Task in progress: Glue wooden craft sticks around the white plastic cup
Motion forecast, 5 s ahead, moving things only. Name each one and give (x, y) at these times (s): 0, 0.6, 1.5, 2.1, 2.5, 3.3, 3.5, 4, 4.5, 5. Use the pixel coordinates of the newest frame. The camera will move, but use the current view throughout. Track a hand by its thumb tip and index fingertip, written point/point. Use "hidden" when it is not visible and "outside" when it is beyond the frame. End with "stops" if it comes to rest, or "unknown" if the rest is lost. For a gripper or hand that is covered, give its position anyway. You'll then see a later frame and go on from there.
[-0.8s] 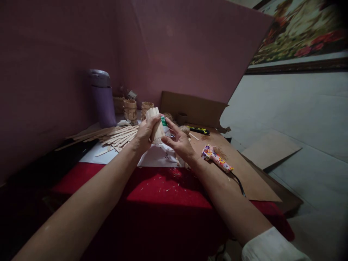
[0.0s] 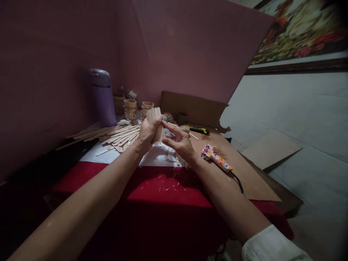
plastic cup covered with craft sticks: (157, 125) (156, 125) (156, 126) (156, 124) (160, 131) (161, 124) (162, 124) (163, 124) (163, 126) (164, 127)
left hand: (166, 114)/(161, 117) (163, 113)/(161, 117) (162, 113)/(160, 120) (164, 116)/(152, 112) (168, 137)/(159, 123) (168, 128)/(165, 125) (168, 126)/(167, 126) (169, 130)/(168, 125) stops
right hand: (161, 140)/(160, 122) (163, 140)/(161, 122) (161, 139)/(158, 134) (169, 132)/(165, 124) (173, 131)/(167, 125) (165, 132)/(166, 120) (167, 131)/(167, 119) (168, 131)/(168, 121) (168, 131)/(168, 121) (170, 129)/(172, 122)

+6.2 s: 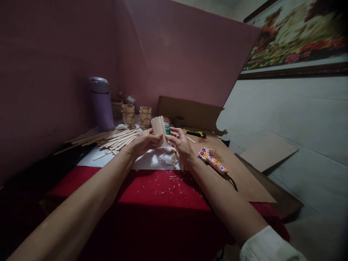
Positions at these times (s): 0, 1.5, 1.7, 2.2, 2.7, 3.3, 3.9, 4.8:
left hand: (164, 135)/(165, 131) (165, 136)/(165, 130) (165, 136)/(165, 130) (165, 135)/(165, 130) (165, 136)/(167, 130) (166, 132)/(168, 130) (161, 142)/(158, 130) (165, 142)/(159, 129)

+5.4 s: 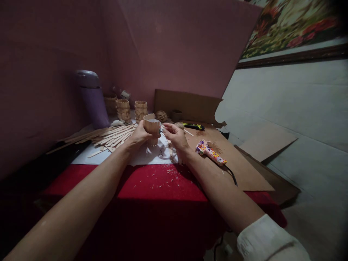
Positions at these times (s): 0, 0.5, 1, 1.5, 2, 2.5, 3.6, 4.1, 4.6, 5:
plastic cup covered with craft sticks: (152, 128) (153, 128) (147, 128) (148, 125) (150, 124) (154, 126) (162, 130) stops
floral hot glue gun: (209, 152) (209, 152) (209, 152) (209, 152) (206, 144) (214, 133) (189, 132) (184, 137) (182, 135) (182, 135)
left hand: (162, 136)/(154, 123) (160, 137)/(154, 122) (159, 133)/(152, 122) (159, 126)/(150, 119) (151, 113)/(152, 116) (157, 119)/(158, 122) (165, 124)/(164, 124) (166, 123)/(165, 127) stops
right hand: (160, 128)/(161, 125) (162, 128)/(162, 125) (182, 114)/(180, 116) (181, 122)/(182, 125) (204, 152)/(208, 146) (209, 142)/(211, 149) (184, 141)/(196, 163) (179, 147)/(193, 166) (177, 145)/(189, 161) (177, 145)/(186, 161)

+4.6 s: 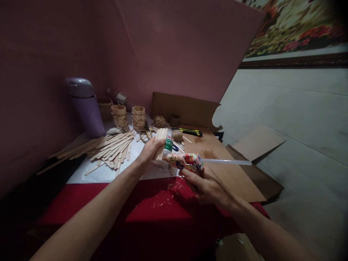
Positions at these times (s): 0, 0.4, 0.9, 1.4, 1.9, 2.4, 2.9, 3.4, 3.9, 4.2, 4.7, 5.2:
plastic cup covered with craft sticks: (163, 146) (163, 147) (164, 147) (165, 148) (165, 147) (165, 148) (167, 149) (167, 150) (168, 151) stops
floral hot glue gun: (188, 162) (187, 162) (187, 162) (188, 160) (190, 158) (190, 156) (192, 156) (194, 153) (195, 153) (196, 151) (198, 150) (199, 150)
left hand: (168, 140)/(167, 141) (168, 140)/(167, 140) (169, 140)/(169, 139) (170, 141)/(168, 141) (171, 141)/(170, 140) (171, 141)/(171, 141) (171, 142)/(170, 143) (172, 142)/(171, 144) (172, 143)/(173, 145) stops
right hand: (181, 168)/(192, 182) (181, 168)/(189, 181) (181, 167)/(189, 180) (182, 165)/(192, 180) (184, 164)/(192, 179) (184, 162)/(196, 179) (186, 161)/(191, 176) (187, 159)/(189, 171) (188, 157)/(192, 171) (190, 156)/(192, 169) (191, 154)/(193, 168) (193, 154)/(196, 168)

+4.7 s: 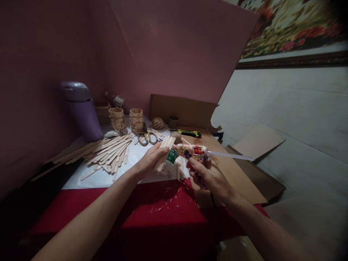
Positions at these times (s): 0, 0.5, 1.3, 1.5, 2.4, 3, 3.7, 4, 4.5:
plastic cup covered with craft sticks: (167, 155) (168, 156) (168, 156) (168, 156) (156, 144) (147, 140) (148, 142) (148, 142) (151, 144)
floral hot glue gun: (195, 153) (197, 152) (198, 152) (199, 154) (207, 159) (210, 161) stops
left hand: (171, 147)/(172, 146) (171, 148)/(172, 147) (172, 148)/(173, 147) (171, 148)/(173, 147) (159, 136)/(158, 140) (150, 131)/(150, 135) (152, 132)/(152, 137) (152, 133)/(152, 137) (154, 135)/(156, 138)

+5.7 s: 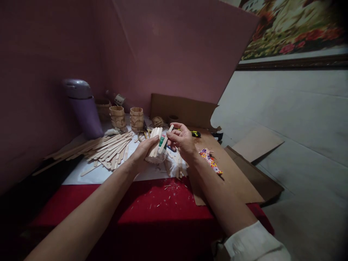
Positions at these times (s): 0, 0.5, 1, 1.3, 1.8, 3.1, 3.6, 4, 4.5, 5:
plastic cup covered with craft sticks: (157, 145) (157, 145) (157, 146) (158, 145) (160, 147) (149, 140) (149, 139) (148, 138) (146, 137) (150, 140)
wooden craft stick: (166, 139) (165, 143) (163, 145) (164, 145) (164, 146) (153, 138) (152, 137) (152, 136) hidden hidden
left hand: (161, 136)/(167, 140) (160, 137)/(164, 140) (162, 137)/(164, 139) (164, 137)/(166, 140) (168, 141)/(166, 140) unknown
right hand: (166, 132)/(171, 126) (166, 131)/(170, 128) (165, 132)/(169, 129) (165, 132)/(168, 130) (166, 131)/(167, 131) (155, 150)/(153, 151) (154, 149)/(153, 147) (155, 149)/(153, 148) (169, 137)/(165, 138) (163, 142)/(156, 133)

